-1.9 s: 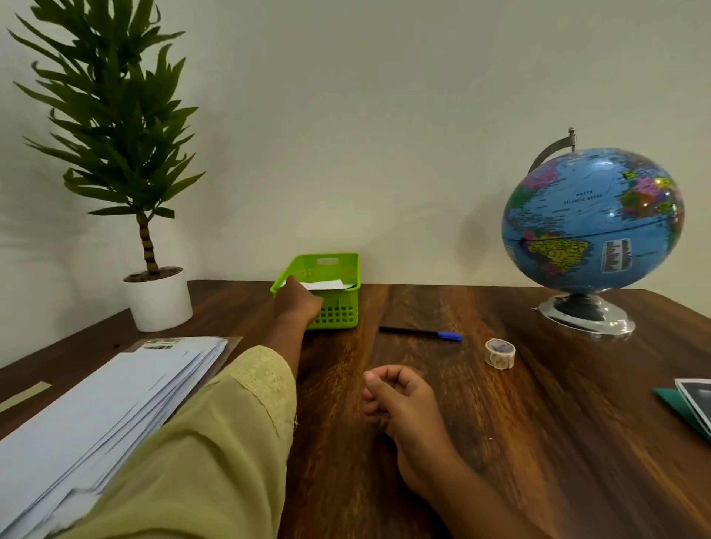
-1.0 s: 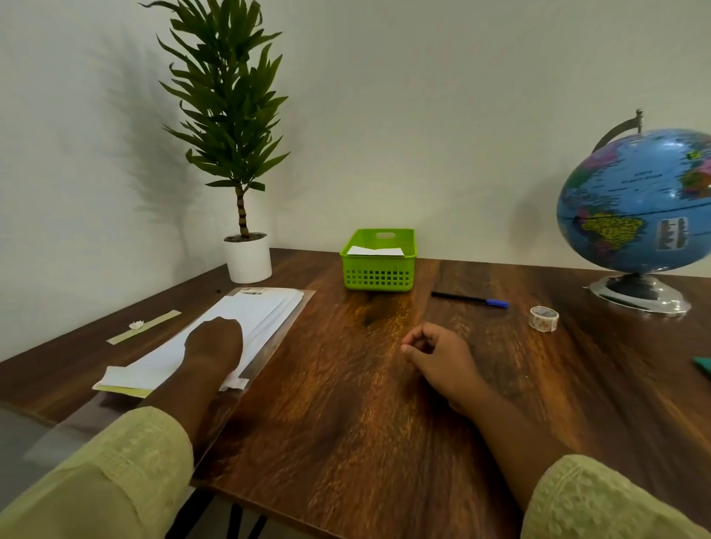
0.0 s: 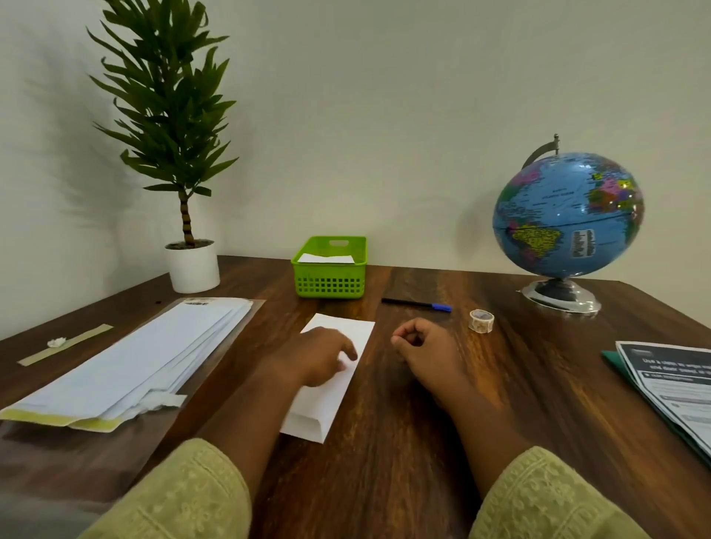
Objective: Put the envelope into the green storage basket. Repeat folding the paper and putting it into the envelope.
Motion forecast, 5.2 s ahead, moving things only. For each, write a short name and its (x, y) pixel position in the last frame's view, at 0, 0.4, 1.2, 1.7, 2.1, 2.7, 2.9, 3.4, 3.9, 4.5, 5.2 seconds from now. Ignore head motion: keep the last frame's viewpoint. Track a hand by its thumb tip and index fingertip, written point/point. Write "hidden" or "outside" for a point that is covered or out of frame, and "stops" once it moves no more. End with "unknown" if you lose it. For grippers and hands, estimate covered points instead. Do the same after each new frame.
white envelope: (327, 372) (340, 365) (319, 364) stops
printed paper sheet: (674, 389) (674, 389) outside (594, 378) (459, 387) (427, 381) (414, 371) (421, 359) (414, 357) (409, 348) (409, 357)
left hand: (346, 360)/(357, 351) (364, 362)/(358, 350) (347, 368)/(339, 373) (353, 357)/(349, 360) (347, 355)/(341, 358) (366, 361)/(362, 342) (384, 456)/(407, 407) (390, 390)/(395, 379) (384, 393)/(385, 372) (379, 352)/(375, 348) (367, 372)/(370, 358)
right hand: (394, 338)/(392, 335) (415, 327)/(416, 328) (649, 391)/(654, 388) (500, 322)/(501, 319) (366, 380)/(370, 364) (436, 398)/(432, 361) (419, 387)/(422, 352) (471, 352)/(463, 351) (455, 390)/(448, 379) (468, 372)/(454, 350) (472, 374)/(458, 361)

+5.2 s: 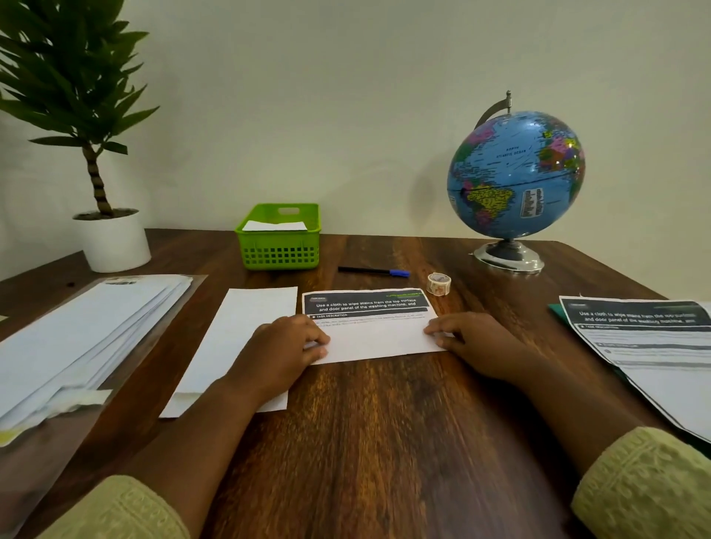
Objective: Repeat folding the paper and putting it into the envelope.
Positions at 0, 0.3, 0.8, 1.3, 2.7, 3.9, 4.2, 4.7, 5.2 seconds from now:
white envelope: (242, 342) (242, 342) (242, 342) (242, 342) (299, 350) (281, 314) (282, 311) (304, 311) (317, 312)
printed paper sheet: (372, 325) (370, 325) (369, 316) (373, 351) (413, 271) (446, 320) (441, 326) (438, 344) (413, 333)
left hand: (328, 344)/(330, 330) (340, 356)/(335, 331) (338, 344)/(334, 307) (327, 339)/(325, 324) (323, 347)/(307, 317) (354, 333)/(327, 305) (342, 325)/(337, 309) (345, 316)/(352, 319) (370, 326)/(371, 316)
right hand: (434, 337)/(420, 325) (430, 344)/(417, 325) (424, 328)/(415, 317) (420, 331)/(409, 311) (458, 288)/(464, 274) (498, 315)/(487, 310) (497, 318)/(488, 318) (492, 321)/(478, 327) (438, 331)/(426, 319)

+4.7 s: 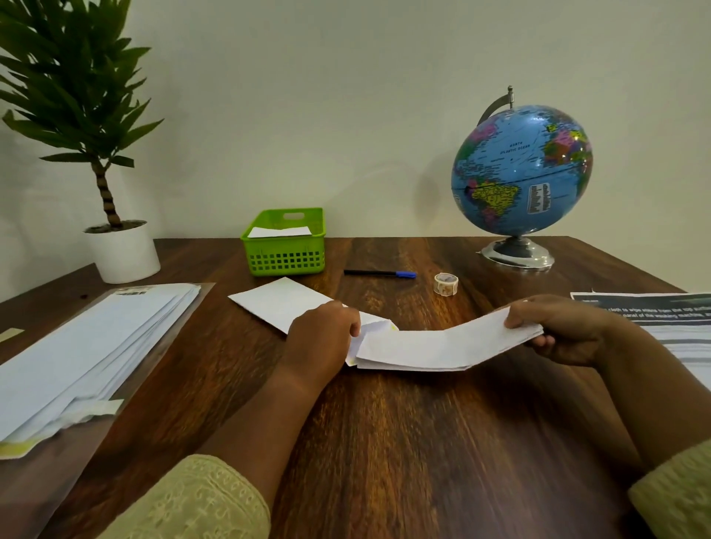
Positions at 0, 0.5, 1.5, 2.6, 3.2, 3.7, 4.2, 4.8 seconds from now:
white envelope: (309, 316) (323, 317) (318, 312) (363, 331) (381, 334) (372, 327) (374, 331) (363, 320)
printed paper sheet: (447, 346) (420, 335) (406, 341) hidden hidden hidden hidden hidden
left hand: (352, 320)/(358, 322) (376, 329)/(377, 319) (364, 325)/(358, 328) (425, 361)/(414, 364) (435, 405)/(422, 377) (440, 392)/(415, 381) (412, 379)/(411, 373) (376, 313)/(376, 305)
right hand: (501, 321)/(487, 327) (445, 332)/(433, 320) (421, 342)/(420, 334) (407, 362)/(405, 326) (443, 400)/(416, 372) (431, 370)/(422, 370) (419, 373)/(413, 366) (396, 359)/(383, 350)

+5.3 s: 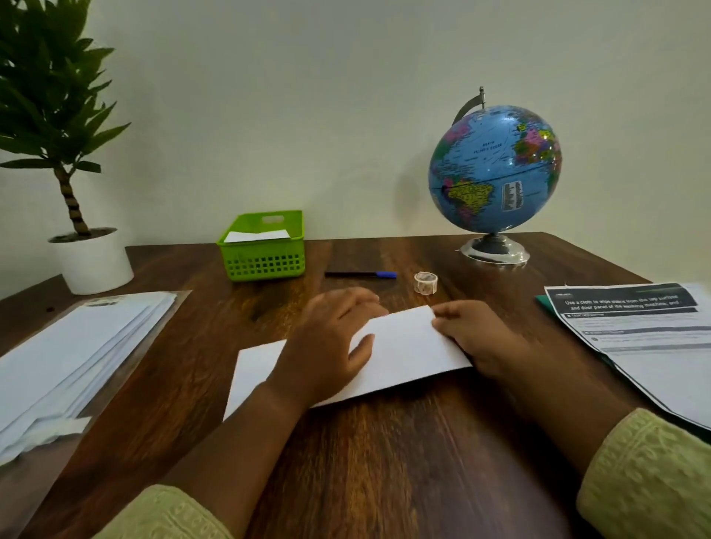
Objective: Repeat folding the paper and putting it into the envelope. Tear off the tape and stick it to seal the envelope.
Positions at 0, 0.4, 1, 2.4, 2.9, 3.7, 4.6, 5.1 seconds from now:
white envelope: (344, 361) (331, 382) (320, 376) stops
patterned tape roll: (425, 282) (425, 282) (421, 281) (355, 310) (354, 307) (356, 309) (405, 295) (428, 289)
small piece of patterned tape: hidden hidden hidden hidden hidden hidden (371, 329) (385, 318)
left hand: (372, 334)/(384, 308) (371, 357)/(397, 345) (358, 354)/(393, 346) (364, 316)/(361, 297) (354, 305)/(354, 293) (344, 299)/(345, 298) (362, 330)/(366, 325) (382, 369)/(384, 336)
right hand: (431, 320)/(425, 313) (419, 312)/(421, 304) (414, 286)/(425, 285) (362, 331)/(356, 310) (362, 329)/(355, 299) (362, 323)/(359, 303) (375, 302)/(368, 304) (388, 313)/(383, 312)

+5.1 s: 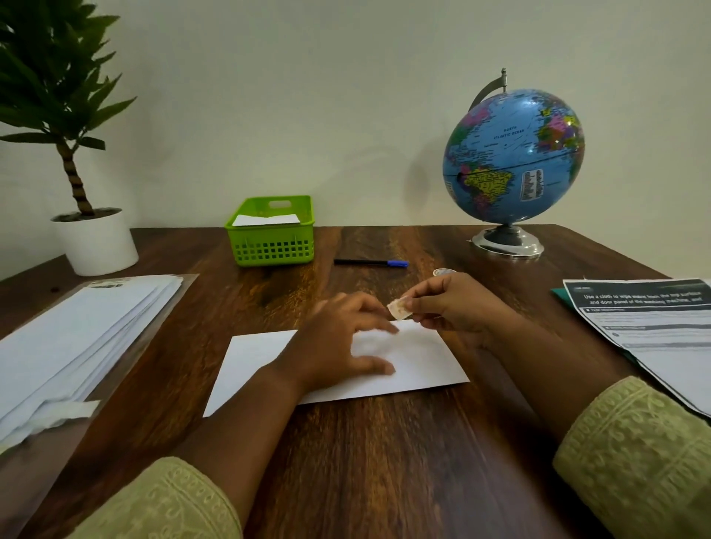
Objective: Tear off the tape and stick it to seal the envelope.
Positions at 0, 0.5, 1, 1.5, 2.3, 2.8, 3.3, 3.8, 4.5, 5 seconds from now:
white envelope: (337, 363) (306, 360) (304, 360) (306, 361) (304, 363) (303, 363) (303, 362) (304, 363) (321, 363) (290, 280)
small piece of patterned tape: (400, 309) (400, 340) (397, 344) (404, 341) (404, 339) (405, 338) (405, 339) (402, 339) (394, 307) (252, 203)
left hand: (399, 361)/(400, 327) (376, 339)/(381, 310) (376, 346)/(399, 342) (378, 344)/(403, 340) (380, 339)/(402, 334) (382, 340)/(400, 334) (380, 340)/(401, 334) (377, 332)/(380, 326) (315, 297)/(312, 303) (239, 282)/(234, 279)
right hand: (403, 304)/(399, 302) (399, 333)/(404, 335) (396, 340)/(405, 341) (402, 329)/(412, 333) (394, 331)/(409, 333) (402, 322)/(410, 328) (400, 320)/(409, 330) (404, 318)/(411, 326) (406, 287)/(416, 279) (369, 289)/(369, 273)

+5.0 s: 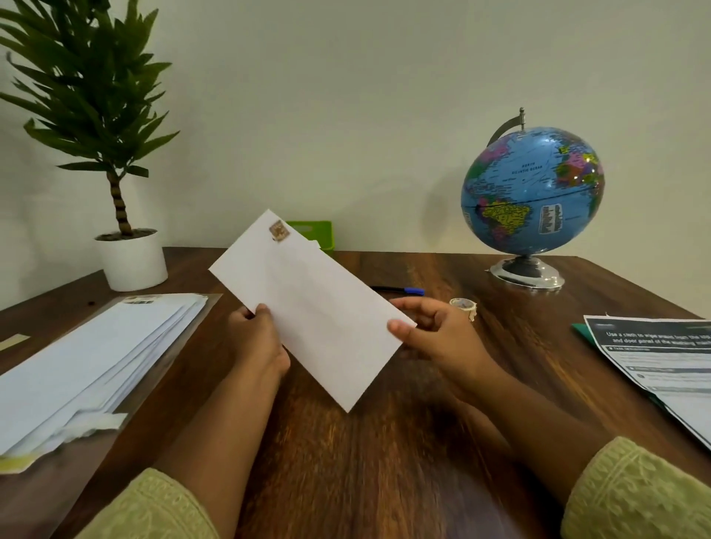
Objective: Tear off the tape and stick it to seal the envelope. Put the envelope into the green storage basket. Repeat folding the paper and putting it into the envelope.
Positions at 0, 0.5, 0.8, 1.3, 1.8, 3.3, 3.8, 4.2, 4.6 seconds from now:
white envelope: (311, 306) (322, 289) (303, 173) (279, 241) (273, 244) (296, 245) stops
white envelope with yellow flap: (83, 361) (83, 361) (83, 361) (83, 361) (83, 361) (28, 379) (310, 394) (339, 369) (358, 376)
left hand: (262, 304)/(257, 301) (279, 304)/(282, 301) (273, 294)/(286, 296) (260, 298)/(275, 299) (267, 293)/(280, 295) (110, 360)/(110, 356) (336, 354)/(312, 360) (340, 361)/(339, 342) (372, 387)/(369, 355)
right hand: (387, 318)/(387, 302) (382, 317)/(391, 300) (362, 212)/(357, 211) (311, 235)/(304, 229) (303, 252)/(297, 250) (329, 338)/(326, 342) (381, 326)/(374, 329) (384, 329)/(378, 330) (561, 315)/(573, 316)

